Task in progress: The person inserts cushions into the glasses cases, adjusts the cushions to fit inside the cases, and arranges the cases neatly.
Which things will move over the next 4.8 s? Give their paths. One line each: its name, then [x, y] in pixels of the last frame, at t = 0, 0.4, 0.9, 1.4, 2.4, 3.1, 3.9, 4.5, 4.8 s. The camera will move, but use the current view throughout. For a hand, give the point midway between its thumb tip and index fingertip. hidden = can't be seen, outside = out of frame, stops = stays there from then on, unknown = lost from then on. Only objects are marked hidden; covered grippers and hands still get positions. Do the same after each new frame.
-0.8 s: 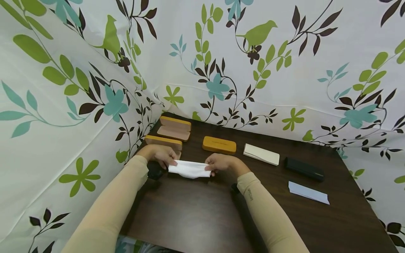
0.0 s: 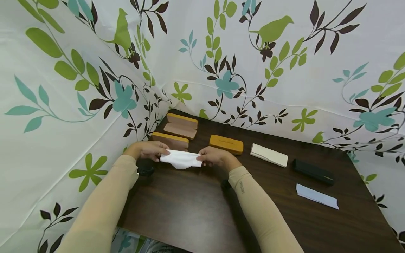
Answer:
white folded cloth: [181, 160] [179, 157] [176, 152] [171, 147] [170, 148] [168, 150] stops
left hand: [167, 156] [164, 155] [160, 149] [155, 141] [151, 139] [149, 141] [154, 149] [153, 144] [155, 131]
right hand: [195, 162] [193, 159] [190, 154] [185, 150] [183, 150] [184, 151] [179, 161] [182, 156] [184, 140]

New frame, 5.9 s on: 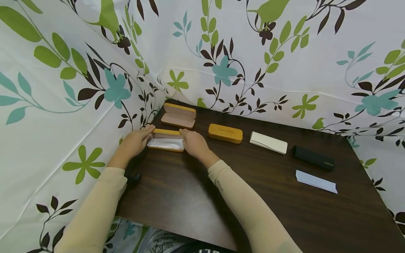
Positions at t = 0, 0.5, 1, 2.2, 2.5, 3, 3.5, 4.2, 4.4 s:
left hand: [149, 131] [149, 141] [149, 145] [196, 134] [209, 133] [230, 137] [244, 143] [258, 149] [260, 150]
right hand: [179, 133] [178, 150] [179, 151] [224, 142] [237, 141] [259, 146] [279, 152] [299, 159] [303, 160]

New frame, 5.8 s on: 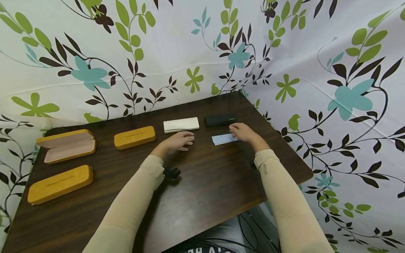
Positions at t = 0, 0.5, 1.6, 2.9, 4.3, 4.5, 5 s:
light blue folded cloth: [226, 138] [228, 137] [229, 136] [224, 139] [208, 142] [202, 142] [191, 143]
left hand: [192, 136] [199, 135] [210, 134] [213, 140] [198, 139] [193, 138] [181, 137]
right hand: [229, 127] [235, 126] [242, 129] [236, 136] [221, 134] [217, 134] [208, 133]

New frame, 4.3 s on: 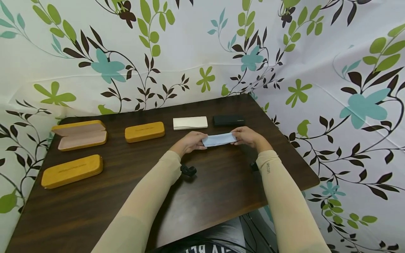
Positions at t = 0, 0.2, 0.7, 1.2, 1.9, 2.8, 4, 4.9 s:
light blue folded cloth: [220, 140] [215, 139] [205, 139] [193, 138] [180, 137] [170, 137] [156, 137] [150, 137]
left hand: [207, 137] [201, 136] [191, 135] [179, 134] [165, 135] [154, 135] [138, 134] [130, 134]
right hand: [230, 134] [226, 134] [216, 133] [205, 131] [192, 131] [182, 131] [169, 131] [164, 131]

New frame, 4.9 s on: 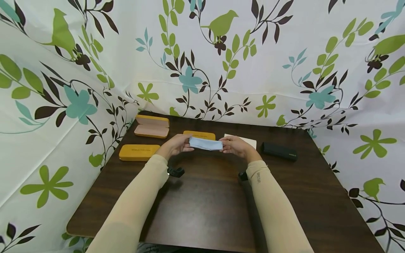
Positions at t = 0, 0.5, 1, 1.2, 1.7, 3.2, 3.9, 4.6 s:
light blue folded cloth: [206, 144] [203, 144] [201, 143] [198, 142] [192, 141] [170, 134] [160, 130] [154, 127]
left hand: [191, 137] [188, 137] [186, 137] [184, 135] [177, 133] [154, 127] [143, 123] [138, 120]
right hand: [219, 142] [216, 144] [215, 143] [213, 142] [206, 141] [183, 134] [174, 129] [166, 127]

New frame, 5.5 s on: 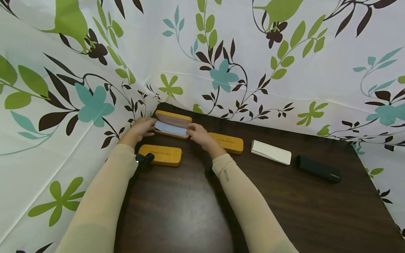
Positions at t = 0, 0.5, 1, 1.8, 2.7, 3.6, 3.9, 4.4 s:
left hand: [151, 119] [154, 120] [152, 120] [160, 124] [158, 130] stops
right hand: [183, 129] [178, 139] [181, 140] [182, 136] [185, 135] [181, 137] stops

